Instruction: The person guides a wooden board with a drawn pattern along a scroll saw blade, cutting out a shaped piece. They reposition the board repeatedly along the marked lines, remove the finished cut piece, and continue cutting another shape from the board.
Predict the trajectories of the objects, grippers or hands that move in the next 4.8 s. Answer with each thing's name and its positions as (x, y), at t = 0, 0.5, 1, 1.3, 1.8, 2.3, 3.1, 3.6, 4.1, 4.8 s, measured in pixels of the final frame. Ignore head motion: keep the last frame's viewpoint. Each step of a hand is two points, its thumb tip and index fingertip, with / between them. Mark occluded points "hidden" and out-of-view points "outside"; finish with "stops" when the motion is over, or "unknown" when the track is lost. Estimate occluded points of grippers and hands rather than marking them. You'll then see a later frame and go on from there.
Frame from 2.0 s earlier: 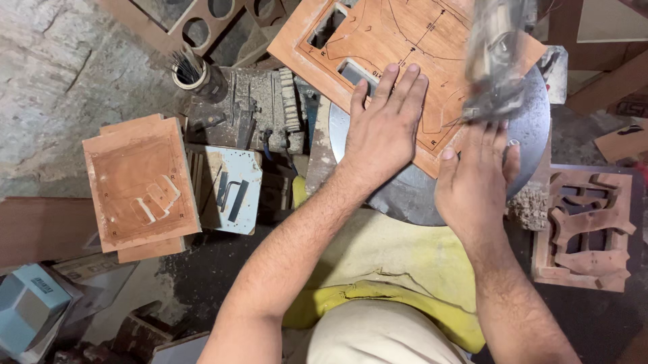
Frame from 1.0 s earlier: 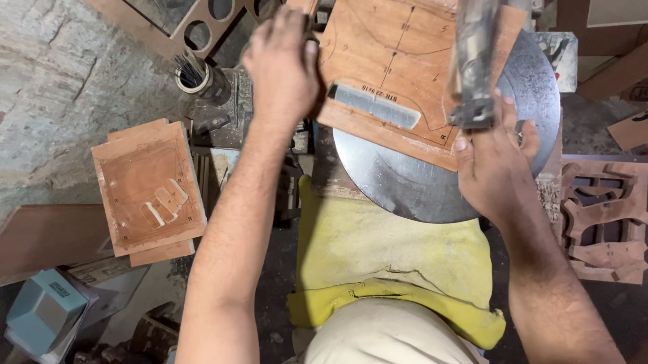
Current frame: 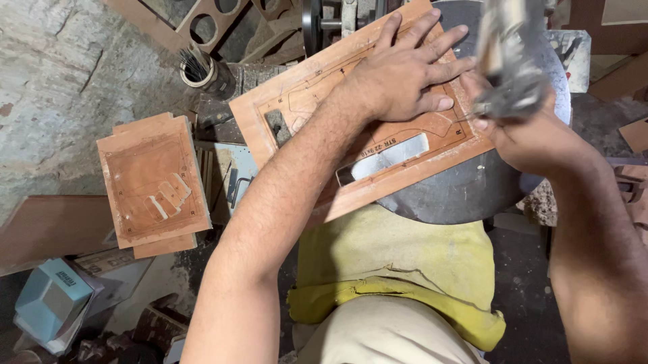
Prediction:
wooden board with drawn pattern and cut-out slots: (364, 107) (359, 135) (363, 170) (361, 163) (370, 139) (383, 119) (389, 127) (384, 129) (374, 132) (372, 162)
left hand: (447, 110)/(466, 66) (440, 107)/(452, 61) (437, 135)/(442, 91) (436, 124)/(442, 81) unknown
right hand: (483, 115)/(467, 84) (497, 126)/(471, 115) (473, 145)/(466, 116) (482, 123)/(478, 99) (510, 103)/(491, 91) (560, 61)/outside (525, 126)/(553, 70) (510, 132)/(546, 83) (488, 130)/(503, 93) (467, 145)/(477, 107)

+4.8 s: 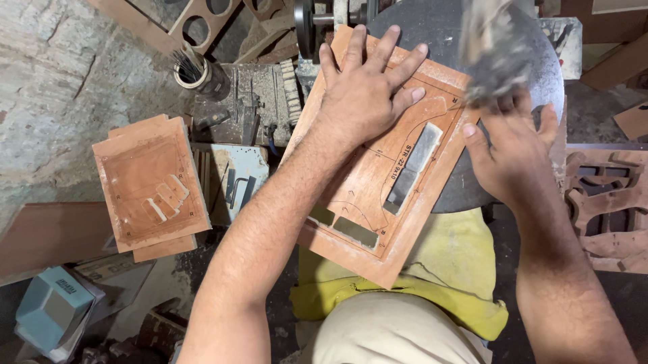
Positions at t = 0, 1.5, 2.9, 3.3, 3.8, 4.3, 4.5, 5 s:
wooden board with drawn pattern and cut-out slots: (373, 154) (448, 182) (573, 161) (555, 198) (537, 157) (510, 165) (495, 168) (462, 177)
left hand: (421, 94)/(422, 51) (391, 139)/(388, 101) (462, 135)/(449, 93) (446, 166)/(435, 124) (438, 127)/(427, 90) (436, 135)/(428, 105) (427, 138)/(420, 109) (400, 136)/(396, 108)
right hand: (468, 132)/(476, 94) (488, 96)/(468, 63) (553, 54)/outside (547, 74)/(517, 19) (513, 65)/(490, 8) (499, 88)/(488, 34) (488, 97)/(479, 48) (477, 103)/(461, 58)

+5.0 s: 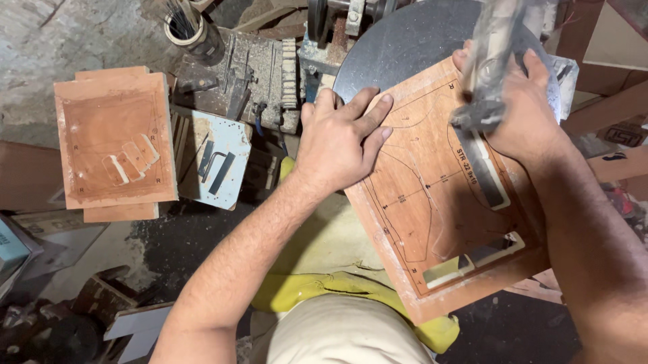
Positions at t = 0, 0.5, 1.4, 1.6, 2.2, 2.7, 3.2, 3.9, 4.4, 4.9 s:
wooden board with drawn pattern and cut-out slots: (441, 184) (432, 179) (436, 179) (434, 174) (440, 183) (449, 179) (449, 179) (463, 176) (468, 174) (468, 174)
left hand: (386, 130)/(388, 100) (382, 121)/(389, 90) (394, 114)/(398, 85) (392, 108)/(397, 81) (390, 122)/(393, 94) (407, 122)/(409, 96) (416, 114)/(422, 86) (414, 126)/(400, 67) (405, 248)/(391, 219) (403, 243)/(396, 220)
right hand: (467, 111)/(461, 61) (488, 98)/(464, 60) (496, 88)/(479, 49) (496, 93)/(480, 64) (473, 109)/(469, 65) (499, 99)/(484, 63) (514, 93)/(498, 71) (521, 130)/(514, 119) (531, 121)/(550, 83) (548, 116)/(540, 106)

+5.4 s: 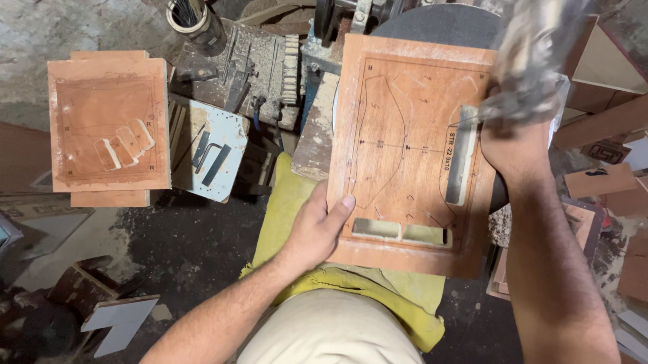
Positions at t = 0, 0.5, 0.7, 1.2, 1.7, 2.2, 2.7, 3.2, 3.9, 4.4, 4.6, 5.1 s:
wooden board with drawn pattern and cut-out slots: (413, 152) (420, 164) (418, 158) (411, 147) (411, 143) (410, 135) (411, 131) (412, 128) (413, 124) (404, 122) stops
left hand: (349, 202)/(346, 187) (364, 220)/(359, 206) (359, 209)/(352, 194) (346, 189)/(343, 174) (345, 182)/(343, 167) (344, 174)/(343, 161) (346, 169)/(343, 155) (348, 167)/(345, 154) (348, 163)/(345, 151) (341, 160)/(337, 145) stops
right hand: (497, 105)/(490, 87) (484, 115)/(481, 100) (478, 119)/(472, 109) (466, 115)/(493, 74) (481, 108)/(480, 98) (493, 96)/(493, 97) (475, 107)/(515, 61) (481, 107)/(501, 74) (497, 88)/(503, 77) (485, 79)/(497, 52) (477, 87)/(477, 85) (475, 82)/(495, 56)

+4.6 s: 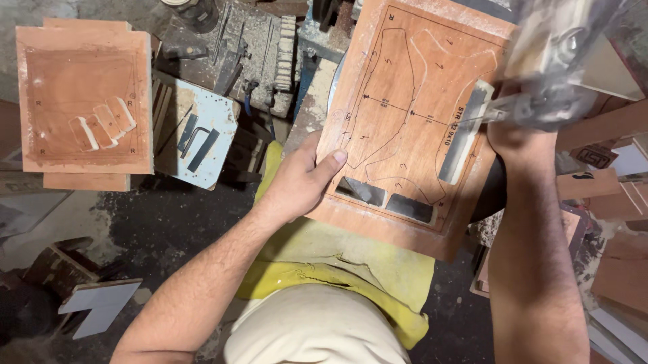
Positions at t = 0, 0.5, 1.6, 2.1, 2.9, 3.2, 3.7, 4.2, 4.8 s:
wooden board with drawn pattern and cut-out slots: (417, 114) (418, 113) (413, 104) (413, 99) (415, 100) (418, 106) (422, 102) (424, 99) (423, 108)
left hand: (340, 155)/(336, 136) (345, 156)/(339, 138) (344, 148)/(336, 134) (345, 144)/(334, 128) (340, 130)/(315, 97) (342, 134)/(314, 98) (346, 127)/(321, 91) (350, 121)/(326, 91) (346, 140)/(329, 95)
right hand: (500, 85)/(499, 82) (499, 78)/(526, 49) (513, 52)/(519, 42) (502, 41)/(509, 34) (509, 72)/(516, 46) (518, 81)/(531, 42) (523, 76)/(541, 39) (527, 82)/(543, 59) (517, 76)/(537, 45)

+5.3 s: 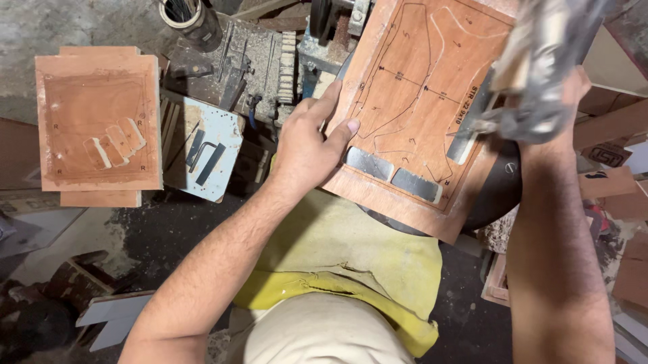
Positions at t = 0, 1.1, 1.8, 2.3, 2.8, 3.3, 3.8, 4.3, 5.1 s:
wooden board with drawn pattern and cut-out slots: (427, 91) (433, 82) (443, 78) (445, 75) (450, 69) (456, 69) (461, 68) (466, 64) (468, 60)
left hand: (354, 124)/(334, 81) (360, 108)/(343, 62) (395, 150)/(398, 114) (396, 143)/(400, 113) (395, 137)/(404, 106) (397, 130)/(407, 99) (397, 125)/(409, 98) (402, 115)/(415, 89) (401, 105)/(415, 80)
right hand: (537, 59)/(549, 30) (511, 103)/(504, 96) (567, 67)/(582, 42) (556, 78)/(579, 39) (561, 77)/(586, 42) (564, 88)/(589, 61) (589, 85)/(612, 80) (565, 103)/(604, 73) (555, 92)/(605, 64)

